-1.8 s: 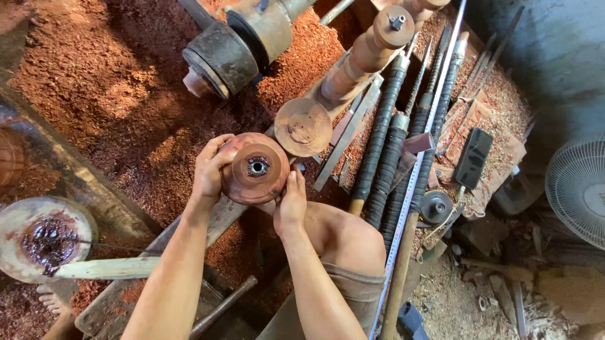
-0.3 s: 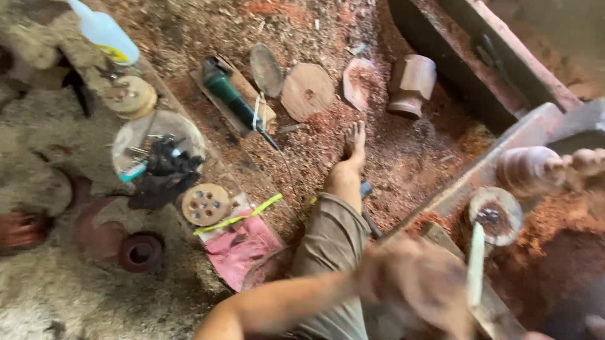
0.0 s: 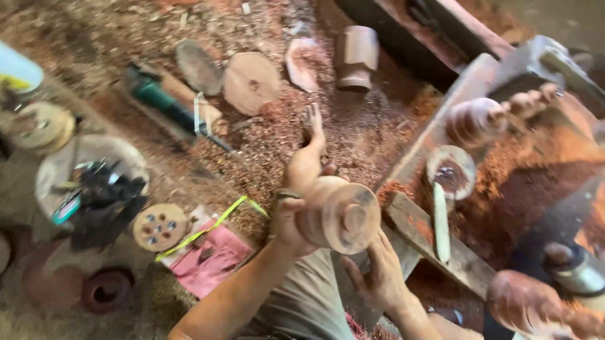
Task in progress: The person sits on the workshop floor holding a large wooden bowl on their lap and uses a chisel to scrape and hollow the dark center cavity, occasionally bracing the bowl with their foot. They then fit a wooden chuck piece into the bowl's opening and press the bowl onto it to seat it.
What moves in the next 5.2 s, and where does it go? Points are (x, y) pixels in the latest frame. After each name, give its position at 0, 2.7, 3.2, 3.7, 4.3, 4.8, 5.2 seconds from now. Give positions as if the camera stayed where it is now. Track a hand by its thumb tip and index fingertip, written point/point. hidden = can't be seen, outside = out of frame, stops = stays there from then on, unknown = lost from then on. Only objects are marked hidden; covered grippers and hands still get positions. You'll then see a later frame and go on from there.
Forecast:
large shallow wooden bowl: (57, 274) (89, 337) (5, 331) (236, 247) (340, 231) (298, 276) (368, 266)
short turned wooden chuck piece: (338, 215) hidden hidden (402, 279) (421, 281) (448, 250) (453, 242)
left hand: (302, 202)/(332, 170) outside outside (196, 290)/(183, 268) (295, 260)/(291, 231) (286, 237)/(274, 228) (379, 216)/(377, 206)

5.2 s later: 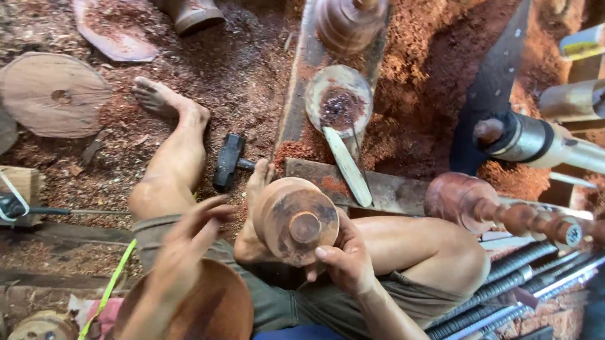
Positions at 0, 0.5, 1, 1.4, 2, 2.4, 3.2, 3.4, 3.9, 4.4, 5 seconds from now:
large shallow wooden bowl: (199, 304) (199, 304) (195, 290) (157, 245) (224, 206) (206, 120) (213, 122) (211, 123) (214, 126) stops
short turned wooden chuck piece: (296, 221) (281, 216) (324, 176) (322, 188) stops
pale flat pointed stick tool: (347, 167) (347, 167) (347, 167) (347, 167) (347, 167) (347, 167) (370, 150) (382, 142) (366, 150) (362, 146) (361, 132)
left hand: (212, 223)/(224, 199) (188, 231)/(181, 207) (128, 251)/(140, 251) (80, 260)/(92, 250) (176, 223)/(193, 196) (191, 169)/(190, 131) (194, 162)/(186, 133) (194, 163)/(188, 135) (201, 163)/(198, 137) (203, 164)/(200, 141) (206, 165)/(202, 141)
right hand: (321, 249)/(315, 207) (313, 206)/(298, 195) (342, 180)/(337, 176) (336, 206)/(341, 184) (287, 197)/(284, 169) (380, 177)/(389, 165) (390, 169)/(387, 162) (399, 168)/(400, 156) (388, 170)/(383, 156) (384, 162)/(380, 148) (388, 148)/(383, 134)

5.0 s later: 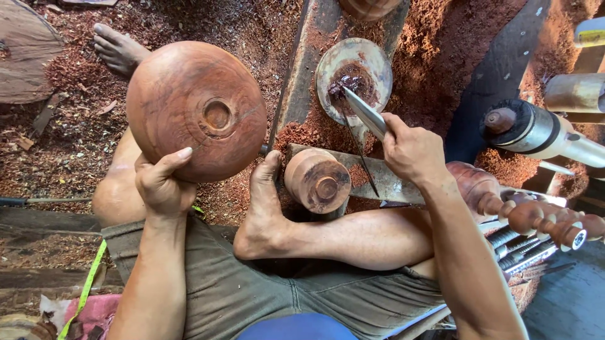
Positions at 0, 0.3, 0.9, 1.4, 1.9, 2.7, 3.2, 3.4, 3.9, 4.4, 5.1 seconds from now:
large shallow wooden bowl: (197, 111) (197, 111) (196, 111) (205, 145) (196, 187) (203, 260) (146, 300) (152, 275) (177, 249) (173, 249) (180, 245)
pale flat pointed stick tool: (366, 115) (364, 123) (386, 132) (261, 233) (232, 321) outside outside outside (92, 323) (63, 326) (115, 328)
left hand: (182, 151)/(174, 120) (184, 151)/(177, 123) (183, 150)/(177, 120) (174, 202)/(188, 165) (170, 254)/(173, 223) (118, 295)/(126, 215) (61, 308)/(105, 244) (99, 266)/(133, 205) (150, 229)/(158, 181) (143, 231)/(158, 184) (150, 225)/(159, 183)
right hand: (388, 132)/(383, 115) (387, 137)/(381, 123) (398, 136)/(384, 119) (352, 213)/(336, 185) (359, 246)/(333, 219) (361, 293)/(326, 293) (351, 280)/(325, 266) (332, 275)/(298, 255) (259, 214)/(230, 208) (247, 212)/(218, 209) (295, 219)/(256, 207)

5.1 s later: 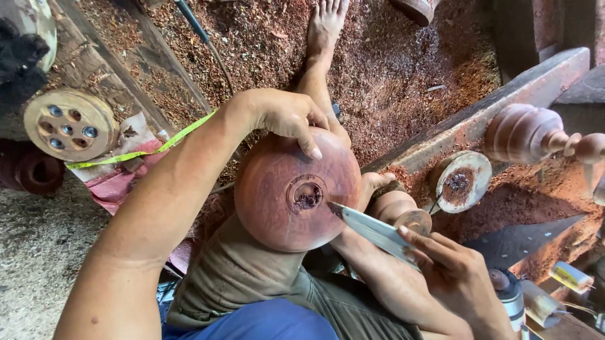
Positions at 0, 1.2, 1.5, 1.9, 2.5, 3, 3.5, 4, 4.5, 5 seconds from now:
large shallow wooden bowl: (298, 189) (308, 186) (300, 185) (299, 186) (301, 187) (304, 187) (303, 186) (296, 178) (287, 181) (271, 178)
pale flat pointed stick tool: (376, 232) (372, 246) (358, 218) (352, 208) (377, 228) (362, 216) (408, 248) (413, 269) (496, 271) (489, 250)
left hand: (314, 161)/(324, 137) (350, 131)/(333, 128) (336, 124)/(326, 131) (351, 137)/(326, 133) (353, 140)/(319, 135) (357, 140)/(328, 134) (356, 141)/(325, 132) (268, 125)/(271, 126) (305, 123)/(300, 121) (285, 117)/(283, 117)
right hand: (413, 255)/(402, 225) (393, 272)/(390, 248) (381, 259)/(372, 232) (377, 244)/(363, 219) (400, 264)/(390, 237) (382, 253)/(372, 227) (426, 294)/(429, 261) (431, 291)/(414, 266) (495, 296)/(509, 280) (498, 272)/(502, 257)

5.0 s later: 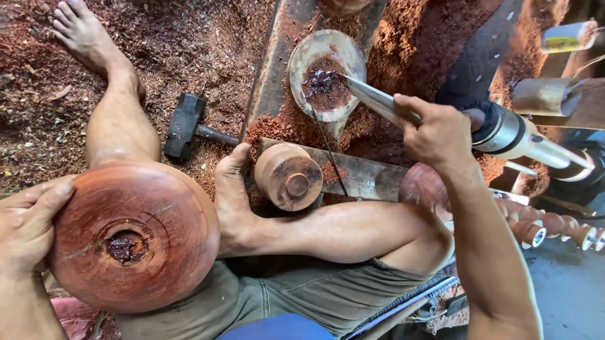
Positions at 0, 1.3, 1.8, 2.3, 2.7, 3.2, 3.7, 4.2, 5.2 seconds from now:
large shallow wooden bowl: (132, 236) (138, 230) (132, 232) (131, 230) (135, 230) (132, 231) (142, 236) (128, 244) (80, 313)
pale flat pointed stick tool: (380, 102) (369, 184) (231, 224) (205, 209) (224, 204) (224, 201) (210, 209) (193, 207) (238, 113)
left hand: (68, 186)/(77, 181) (97, 173)/(101, 165) (99, 170)/(114, 164) (100, 168)/(116, 161) (101, 170)/(116, 160) (99, 172)/(114, 161) (126, 165)/(137, 157) (131, 183)/(143, 171) (14, 286)/(23, 283)
right hand: (403, 116)/(397, 98) (405, 199)/(394, 170) (269, 228)/(243, 205) (261, 212)/(223, 199) (277, 198)/(230, 202) (281, 196)/(229, 201) (267, 193)/(212, 204) (246, 185)/(190, 205) (274, 113)/(251, 97)

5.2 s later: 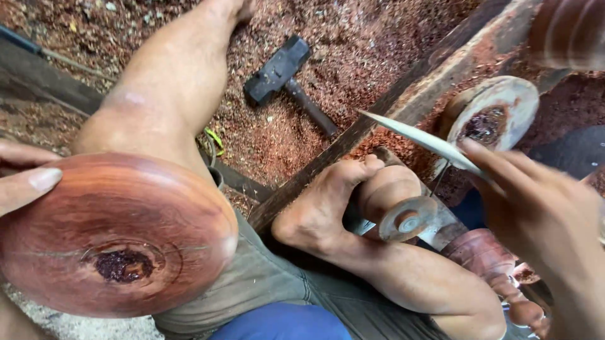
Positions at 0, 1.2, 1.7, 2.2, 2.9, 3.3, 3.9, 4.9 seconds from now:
large shallow wooden bowl: (117, 234) (127, 231) (131, 213) (120, 212) (123, 209) (123, 209) (121, 211) (183, 229)
pale flat pointed stick tool: (425, 141) (303, 68) (326, 77) (307, 65) (302, 68) (299, 68) (300, 55) (324, 251)
left hand: (60, 178)/(63, 171) (86, 199)/(92, 181) (102, 158)/(108, 148) (93, 174)/(97, 160) (101, 175)/(101, 160) (103, 174)/(103, 159) (94, 173)/(97, 159) (183, 150)/(176, 135)
right hand: (476, 172)/(466, 141) (318, 61)/(326, 66) (351, 79)/(344, 75) (326, 60)/(331, 66) (323, 62)/(320, 65) (318, 63)/(321, 67) (323, 65)/(327, 57) (349, 272)/(340, 242)

